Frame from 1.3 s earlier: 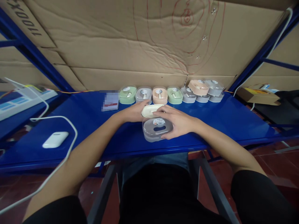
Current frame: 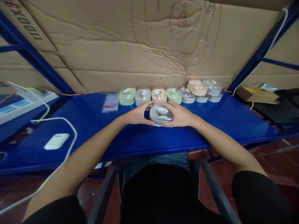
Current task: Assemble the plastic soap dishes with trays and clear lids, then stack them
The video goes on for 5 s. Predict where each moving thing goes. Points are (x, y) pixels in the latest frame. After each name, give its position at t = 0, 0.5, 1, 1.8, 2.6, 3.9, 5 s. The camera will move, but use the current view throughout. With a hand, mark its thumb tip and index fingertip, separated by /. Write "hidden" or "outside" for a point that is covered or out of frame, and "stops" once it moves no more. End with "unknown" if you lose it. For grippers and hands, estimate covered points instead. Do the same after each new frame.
gray soap dish body: (161, 116) (161, 117) (169, 99) (178, 86) (183, 88) stops
clear lid with sticker: (161, 113) (161, 114) (170, 96) (179, 83) (183, 84) stops
green soap dish body: (127, 97) (127, 97) (127, 97) (129, 95) (126, 89) (152, 114) (159, 109)
clear lid with sticker: (127, 93) (127, 93) (128, 93) (129, 92) (125, 86) (181, 110) (190, 111)
left hand: (156, 125)/(158, 103) (157, 125)/(161, 108) (143, 100)/(142, 91) (135, 101)/(129, 91) (130, 96)/(116, 83) (146, 124)/(152, 106) (150, 123)/(154, 98)
right hand: (162, 127)/(157, 104) (164, 130)/(159, 106) (168, 113)/(173, 88) (175, 89)/(182, 83) (165, 99)/(168, 93) (183, 119)/(178, 105) (159, 120)/(158, 99)

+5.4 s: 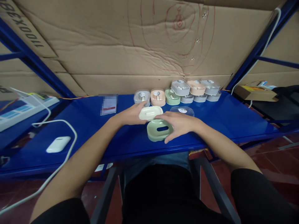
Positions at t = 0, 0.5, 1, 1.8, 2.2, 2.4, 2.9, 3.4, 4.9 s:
green soap dish body: (159, 130) (162, 129) (162, 129) (159, 129) (159, 130) (162, 117) (159, 117) stops
clear lid with sticker: (183, 112) (178, 111) (160, 122) (159, 125) (159, 126) (163, 113) (159, 113) stops
left hand: (148, 123)/(150, 103) (147, 123)/(148, 104) (149, 123)/(150, 105) (149, 122)/(150, 106) (149, 123)/(149, 104) (152, 125)/(153, 103) (155, 128)/(158, 105) (156, 125)/(158, 107) (156, 129)/(159, 109)
right hand: (164, 144)/(153, 119) (182, 122)/(176, 109) (165, 135)/(155, 114) (162, 139)/(153, 117) (164, 141)/(153, 117) (166, 131)/(157, 104) (161, 128)/(156, 104) (160, 126)/(153, 103) (162, 129)/(152, 107)

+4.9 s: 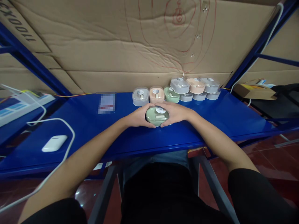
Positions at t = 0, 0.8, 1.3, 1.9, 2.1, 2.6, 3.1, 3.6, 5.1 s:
green soap dish body: (157, 116) (196, 69) (204, 76) stops
clear lid with sticker: (157, 113) (197, 66) (204, 73) (207, 73) stops
peach soap dish body: (156, 96) (156, 96) (156, 96) (156, 96) (156, 96) (155, 100) (157, 111) (156, 108) (153, 114)
clear lid with sticker: (156, 92) (156, 92) (156, 92) (156, 92) (156, 92) (155, 96) (158, 108) (156, 105) (174, 110)
left hand: (155, 128)/(158, 107) (144, 100)/(142, 99) (147, 106)/(146, 104) (149, 110)/(148, 100) (149, 107)/(145, 94) (146, 103)/(140, 95) (141, 109)/(136, 94) (143, 104)/(143, 94) (148, 125)/(149, 102)
right hand: (161, 127)/(151, 106) (190, 83)/(201, 62) (198, 81)/(214, 72) (163, 100)/(164, 92) (162, 104)/(160, 92) (160, 109)/(155, 99) (155, 118)/(152, 108) (150, 114)/(158, 105) (173, 121)/(172, 104)

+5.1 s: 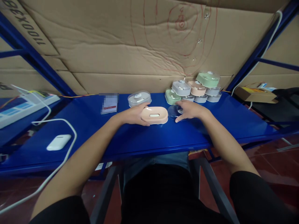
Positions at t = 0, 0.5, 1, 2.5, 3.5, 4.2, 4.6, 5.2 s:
peach soap dish body: (155, 115) (156, 116) (162, 119) (160, 127) (157, 127) (156, 127) (163, 108) (163, 114)
clear lid with sticker: (175, 111) (187, 111) (187, 111) (160, 123) (157, 123) (157, 123) (165, 105) (164, 111)
left hand: (150, 126)/(151, 103) (153, 127)/(156, 103) (150, 122)/(149, 100) (151, 120)/(149, 103) stops
right hand: (174, 123)/(173, 106) (156, 127)/(156, 112) (163, 128)/(158, 106) (162, 135)/(156, 116) (160, 134)/(155, 117) (159, 138)/(153, 116) (162, 121)/(163, 95) (164, 127)/(161, 105)

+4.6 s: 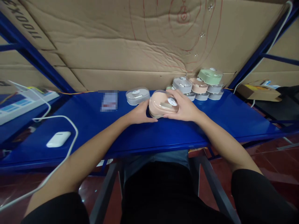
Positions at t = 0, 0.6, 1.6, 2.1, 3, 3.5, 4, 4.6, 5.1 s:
peach soap dish body: (164, 105) (163, 112) (191, 66) (188, 75) (194, 77) stops
clear lid with sticker: (165, 102) (164, 109) (193, 62) (188, 71) (195, 73) stops
gray soap dish body: (137, 96) (137, 96) (141, 96) (142, 97) (154, 112) (156, 110) (150, 105) (156, 109) (160, 123)
clear lid with sticker: (137, 93) (137, 93) (141, 93) (141, 93) (154, 108) (166, 99) (171, 110) hidden hidden
right hand: (163, 119)/(163, 92) (164, 125)/(161, 102) (184, 77)/(196, 62) (185, 79)/(194, 70) (155, 125)/(155, 101) (165, 114)/(164, 95) (169, 121)/(168, 100) (158, 119)/(157, 101) (165, 130)/(158, 109)

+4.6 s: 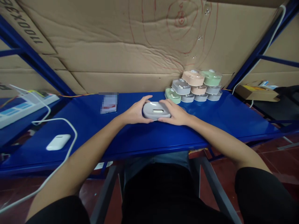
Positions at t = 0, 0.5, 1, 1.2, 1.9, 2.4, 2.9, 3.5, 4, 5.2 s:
gray soap dish body: (156, 111) (160, 125) (156, 127) (156, 127) (155, 128) (154, 127) (162, 112) (158, 114) (158, 114) (205, 66)
clear lid with sticker: hidden hidden (172, 110) (173, 108) (155, 123) (154, 123) (162, 109) (158, 111) (158, 111) (205, 63)
cream soap tray: hidden (147, 106) (147, 106) (147, 106) (147, 106) (147, 106) (158, 123) hidden hidden hidden
left hand: (153, 121)/(153, 96) (144, 115)/(142, 94) (145, 115)/(141, 97) (145, 115)/(142, 97) (146, 115)/(142, 98) (146, 115)/(142, 98) (155, 128)/(157, 101) (156, 123)/(156, 105) (156, 123)/(156, 106) (153, 117)/(152, 104)
right hand: (158, 121)/(157, 103) (164, 131)/(158, 110) (170, 118)/(170, 106) (173, 118)/(172, 103) (158, 136)/(148, 117) (157, 139)/(148, 116) (163, 124)/(158, 101) (160, 125)/(155, 104) (160, 125)/(155, 104) (198, 71)/(213, 64)

